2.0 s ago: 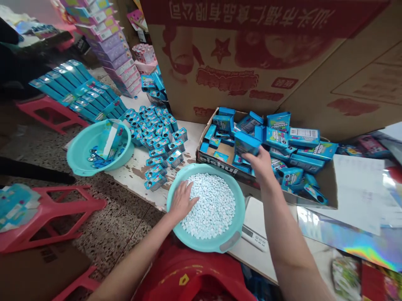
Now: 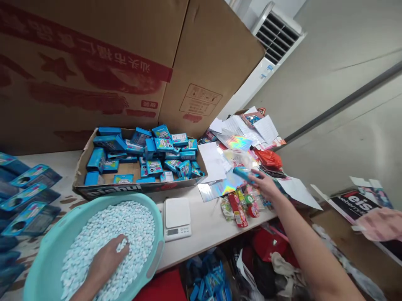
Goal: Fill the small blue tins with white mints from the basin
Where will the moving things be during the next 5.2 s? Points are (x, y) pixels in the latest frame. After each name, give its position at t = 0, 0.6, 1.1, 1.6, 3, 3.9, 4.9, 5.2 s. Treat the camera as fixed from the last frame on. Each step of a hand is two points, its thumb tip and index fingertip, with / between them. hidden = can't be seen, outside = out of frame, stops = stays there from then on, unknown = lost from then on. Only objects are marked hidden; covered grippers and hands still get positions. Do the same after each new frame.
small blue tin: (246, 176) (239, 189) (134, 247) (127, 250) (132, 251) (144, 231) (126, 247) (129, 245)
left hand: (125, 244)/(127, 242) (124, 243)/(123, 242) (100, 226)/(103, 233) (108, 222)/(107, 227) (123, 227)/(122, 231) unknown
right hand: (247, 177)/(249, 172) (237, 189)/(245, 187) (126, 254)/(136, 238) (117, 257)/(124, 242) (119, 263)/(127, 245) (141, 237)/(148, 223) (116, 259)/(125, 243) (118, 257)/(127, 242)

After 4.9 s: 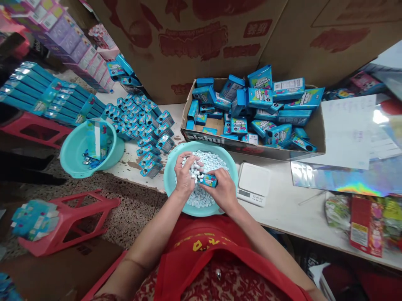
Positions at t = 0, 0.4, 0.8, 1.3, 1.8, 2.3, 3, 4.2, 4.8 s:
small blue tin: (207, 180) (209, 180) (211, 181) (207, 177) (207, 175) (208, 174) (246, 180) (265, 182) (265, 182)
small blue tin: (230, 137) (230, 137) (230, 137) (230, 137) (230, 137) (230, 137) (230, 137) (212, 155) (205, 171)
left hand: (195, 157)/(190, 156) (195, 156)/(196, 161) (199, 153)/(197, 159) (198, 151)/(196, 160) (197, 150)/(195, 158) (195, 148)/(193, 155) (199, 177)/(200, 173) (201, 154)/(204, 154) (194, 166)/(200, 169)
right hand: (201, 184)/(207, 177) (202, 183)/(208, 177) (205, 180)/(210, 175) (202, 177)/(207, 173) (202, 176)/(206, 171) (203, 177)/(210, 171) (241, 181)/(249, 175) (234, 177)/(241, 166) (204, 175)/(212, 161)

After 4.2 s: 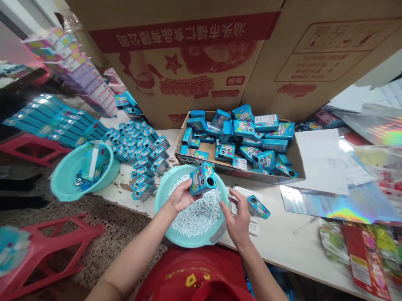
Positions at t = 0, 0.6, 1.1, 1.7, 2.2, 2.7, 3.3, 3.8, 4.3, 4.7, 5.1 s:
small blue tin: (203, 179) (196, 195) (217, 182) (215, 205) (199, 208) (200, 208) (194, 201) (196, 197) (197, 198) (196, 197) (204, 216)
left hand: (193, 178)/(196, 178) (186, 189)/(192, 193) (193, 202)/(184, 193) (193, 191)/(190, 192) (186, 182)/(185, 184) (189, 180)/(187, 182) (189, 180)/(187, 181) (193, 178)/(191, 179) (191, 177)/(191, 179) (191, 179)/(192, 180) (189, 182)/(188, 181)
right hand: (223, 202)/(230, 191) (193, 200)/(201, 186) (214, 183)/(224, 176) (208, 208)/(215, 201) (193, 209)/(197, 201) (193, 208)/(199, 201) (189, 203)/(193, 197) (191, 202)/(195, 194) (191, 201)/(195, 193) (190, 200)/(194, 192) (197, 217)/(203, 207)

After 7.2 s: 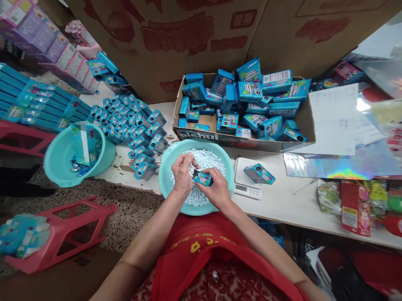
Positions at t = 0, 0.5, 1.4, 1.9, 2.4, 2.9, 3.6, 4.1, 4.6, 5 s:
small blue tin: (259, 174) (259, 174) (259, 174) (259, 174) (259, 174) (249, 170) (214, 180) (191, 181) (123, 169) (124, 170)
small blue tin: (202, 178) (202, 180) (207, 179) (235, 203) (289, 199) (290, 202) (290, 202) (290, 202) (286, 197) (263, 179)
left hand: (191, 154)/(191, 162) (192, 152)/(192, 159) (199, 168)/(196, 166) (192, 170)/(190, 170) (198, 169)/(197, 169) (201, 174)/(199, 176) (204, 173)/(211, 172) (186, 184)/(188, 171) (129, 167)/(119, 166) (176, 168)/(175, 162)
right hand: (197, 182)/(200, 175) (197, 181)/(200, 174) (201, 184)/(206, 176) (234, 208)/(239, 197) (287, 196)/(301, 198) (247, 176)/(253, 169) (209, 182)/(211, 174) (210, 186)/(218, 167) (279, 194)/(302, 196) (262, 180)/(271, 177)

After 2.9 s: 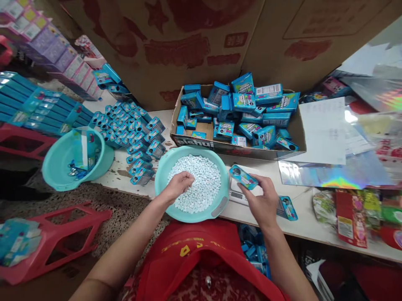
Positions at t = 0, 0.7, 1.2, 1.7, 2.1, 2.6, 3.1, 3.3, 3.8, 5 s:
small blue tin: (243, 177) (209, 186) (186, 186) (121, 173) (123, 176) stops
small blue tin: (287, 208) (287, 208) (287, 208) (281, 205) (258, 186) (250, 180) (250, 180) (250, 180) (251, 180) (207, 180)
left hand: (197, 180)/(194, 182) (199, 178)/(205, 178) (181, 189)/(183, 177) (127, 171)/(117, 170) (173, 173)/(172, 167) (206, 189)/(200, 179) (195, 180)/(192, 179) (188, 169)/(191, 172) (195, 177)/(195, 172) (200, 175)/(198, 167)
right hand: (241, 183)/(247, 176) (204, 188)/(207, 180) (204, 192)/(213, 173) (274, 202)/(297, 204) (257, 187)/(265, 185) (276, 145)/(287, 141) (268, 166)/(270, 164) (269, 173)/(270, 171) (248, 183)/(258, 179) (202, 183)/(207, 176)

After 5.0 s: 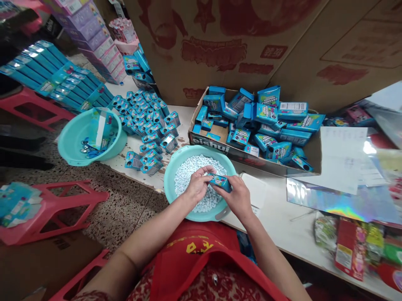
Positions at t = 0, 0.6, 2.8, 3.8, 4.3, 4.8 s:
small blue tin: (219, 181) (206, 172) (152, 172) stops
left hand: (214, 176)/(212, 168) (205, 179)/(206, 167) unknown
right hand: (214, 184)/(219, 178) (219, 183)/(229, 166) unknown

